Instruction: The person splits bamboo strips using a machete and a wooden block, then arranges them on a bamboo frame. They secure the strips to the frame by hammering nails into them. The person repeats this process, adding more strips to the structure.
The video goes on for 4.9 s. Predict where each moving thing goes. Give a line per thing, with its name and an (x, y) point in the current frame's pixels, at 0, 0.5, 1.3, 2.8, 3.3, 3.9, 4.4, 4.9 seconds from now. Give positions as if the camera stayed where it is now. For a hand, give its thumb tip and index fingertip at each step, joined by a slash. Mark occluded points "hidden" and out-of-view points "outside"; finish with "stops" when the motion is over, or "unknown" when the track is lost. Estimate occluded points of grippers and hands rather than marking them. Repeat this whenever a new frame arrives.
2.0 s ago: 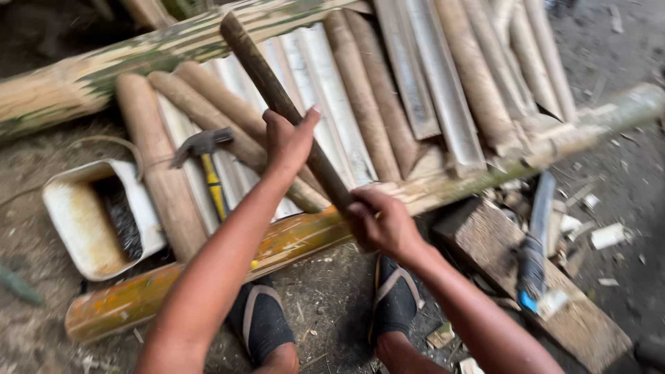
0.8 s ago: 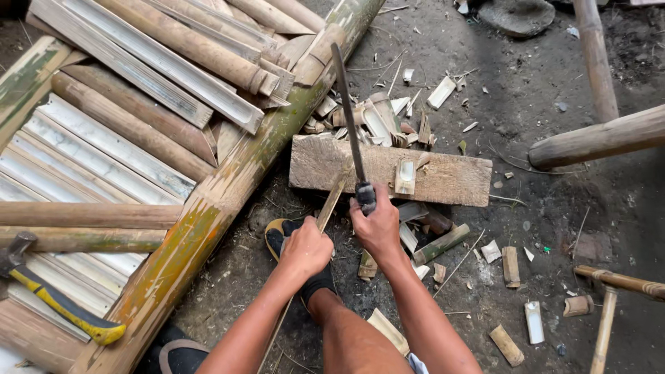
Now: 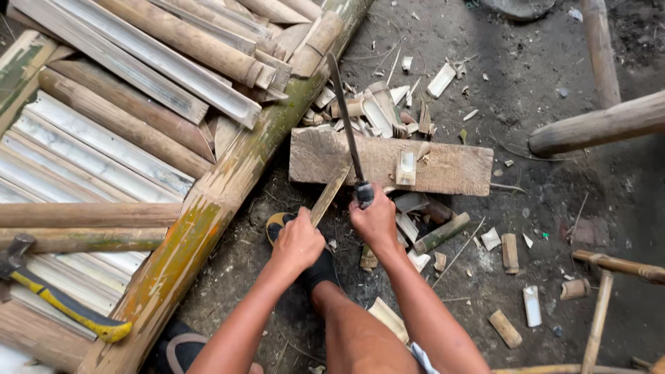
dark mottled bamboo strip: (301, 237) (301, 233) (125, 198) (113, 205) (107, 205) (115, 206) stops
machete: (350, 140) (348, 151) (147, 172) (153, 144) (231, 185) (233, 179) (238, 161) (244, 123)
left hand: (312, 233)/(306, 221) (309, 229)/(303, 216) (103, 178)/(66, 209) (54, 192)/outside (54, 194)/(1, 214) (53, 194)/(1, 214) (60, 194)/(7, 216) (62, 194)/(7, 214)
right hand: (352, 196)/(362, 188) (356, 206)/(366, 201) (219, 214)/(220, 185) (207, 157)/(217, 156) (259, 168)/(273, 163) (265, 169)/(274, 164) (272, 153)/(286, 146) (252, 113)/(263, 111)

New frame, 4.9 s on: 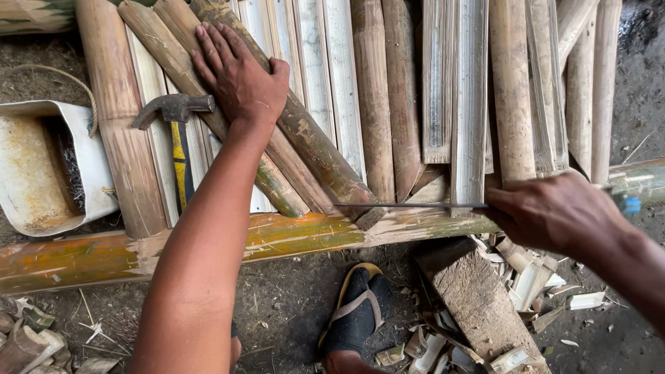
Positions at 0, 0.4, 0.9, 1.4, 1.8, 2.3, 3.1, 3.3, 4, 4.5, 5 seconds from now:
dark mottled bamboo strip: (289, 114) (289, 115) (288, 112) (323, 133) (371, 305) (383, 331) (388, 347) (402, 351) (393, 328) (390, 354) (386, 337)
machete: (473, 207) (466, 202) (550, 203) (492, 237) (505, 304) (492, 307) (493, 310) (566, 368) (501, 299) (486, 324) (483, 298)
left hand: (272, 62)/(217, 25) (270, 62)/(218, 26) (275, 56)/(218, 21) (356, 204)/(358, 160) (419, 319)/(413, 295) (419, 341)/(412, 317) (412, 354)/(402, 336) (407, 357)/(409, 341) (406, 338)/(407, 323) (423, 347)/(424, 336) (406, 348)/(408, 331)
right hand: (492, 213)/(491, 208) (483, 203)/(504, 207) (555, 207)/(567, 206) (472, 342)/(500, 308) (457, 364)/(470, 359) (453, 366)/(469, 365) (454, 368)/(467, 369) outside (457, 347)/(469, 352) (465, 371)/outside (441, 356)/(455, 359)

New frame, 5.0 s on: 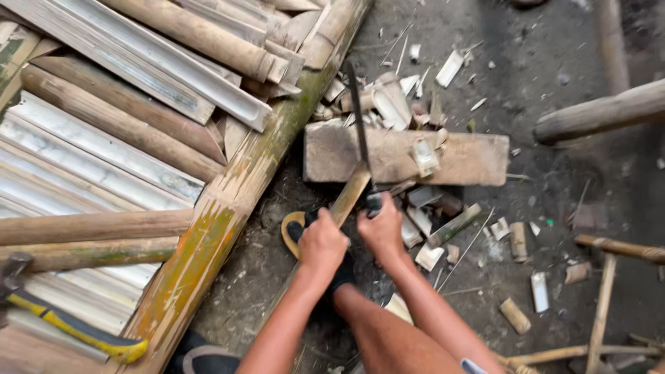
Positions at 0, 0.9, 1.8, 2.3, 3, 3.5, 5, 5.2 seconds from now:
dark mottled bamboo strip: (317, 244) (204, 171) (200, 154) (206, 173) (83, 179) (86, 181) (75, 193) (75, 193)
machete: (363, 145) (375, 132) (393, 115) (350, 123) (228, 89) stops
yellow and black claw hammer: (64, 320) (64, 320) (64, 320) (64, 320) (64, 320) (64, 320) outside (5, 170)
left hand: (336, 234)/(327, 223) (260, 173)/(267, 167) (277, 161)/(279, 160) (266, 177)/(271, 164) (102, 176)/(77, 162) (110, 184)/(80, 166) outside outside
right hand: (366, 210)/(375, 200) (378, 209)/(381, 191) (374, 206)/(381, 200) (366, 183)/(383, 158) (176, 190)/(157, 160) (174, 172)/(166, 163) (42, 199)/(64, 188) (61, 170)/(99, 171)

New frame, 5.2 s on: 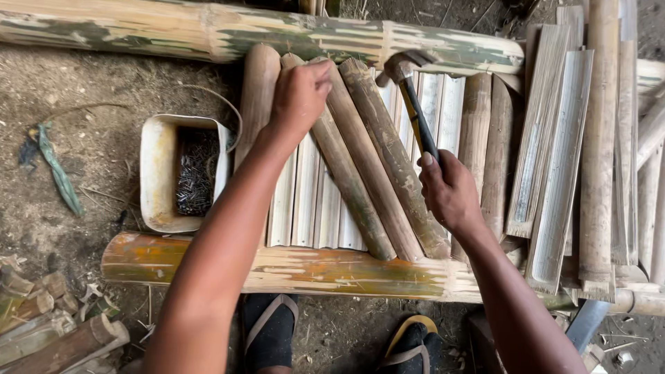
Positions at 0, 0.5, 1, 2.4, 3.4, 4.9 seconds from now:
yellow and black claw hammer: (419, 123) (415, 107) (400, 109) (412, 102) (400, 97) (423, 266)
left hand: (331, 79)/(332, 57) (356, 66)/(354, 64) (352, 65)/(354, 63) (386, 154)/(388, 132) (383, 150)/(390, 127) (255, 164)/(265, 154)
right hand: (424, 156)/(421, 173) (423, 137)/(421, 153) (407, 131)/(413, 148) (426, 121)/(420, 144) (414, 125)/(421, 135) (426, 293)/(420, 310)

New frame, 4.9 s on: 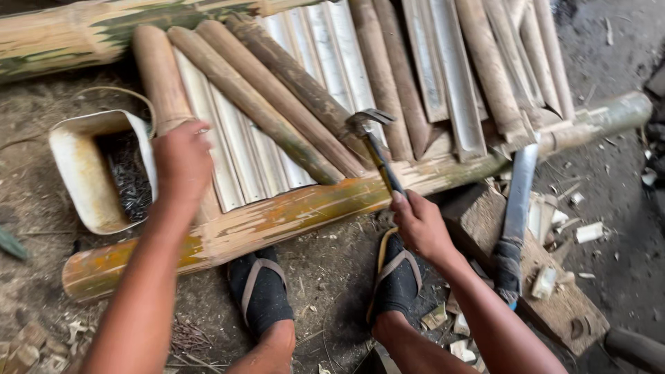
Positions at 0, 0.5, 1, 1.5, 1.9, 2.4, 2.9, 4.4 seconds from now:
yellow and black claw hammer: (388, 175) (417, 194) (424, 190) (436, 187) (430, 176) (444, 182) (412, 195) (335, 157)
left hand: (200, 137)/(206, 125) (372, 141)/(376, 136) (379, 163)/(374, 154) (376, 162)/(373, 156) (360, 162)/(370, 139) (360, 160)/(369, 138) (357, 157)/(365, 135) (332, 92)/(326, 73)
right hand: (397, 194)/(399, 213) (425, 218)/(431, 230) (433, 216)/(436, 232) (439, 214)/(446, 225) (446, 207)/(448, 224) (448, 211)/(449, 222) (421, 213)/(426, 218) (447, 154)/(440, 143)

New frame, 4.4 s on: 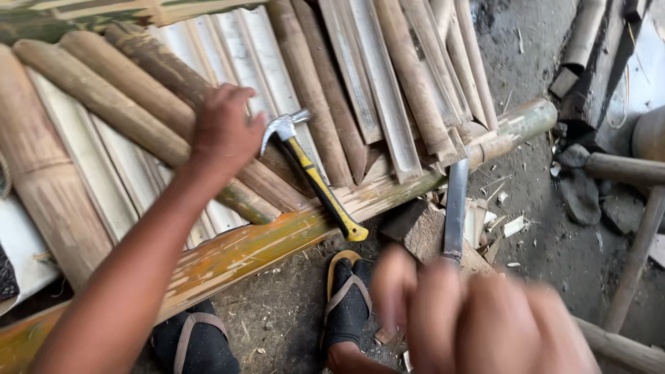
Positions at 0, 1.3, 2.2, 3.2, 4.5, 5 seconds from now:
machete: (454, 218) (454, 218) (475, 231) (533, 242) (515, 237) (478, 203)
tan split bamboo strip: (384, 88) (269, 87) (366, 277) (372, 293) (376, 276) (369, 229)
left hand: (263, 116)/(253, 94) (271, 125)/(253, 90) (415, 261)/(402, 247) (400, 281)/(392, 270) (392, 276)/(388, 263) (395, 191)/(369, 173)
right hand: (390, 192)/(383, 177) (331, 142)/(331, 118) (453, 279)/(477, 269) (460, 286)/(475, 284) (454, 294)/(459, 291) (430, 266)/(435, 259)

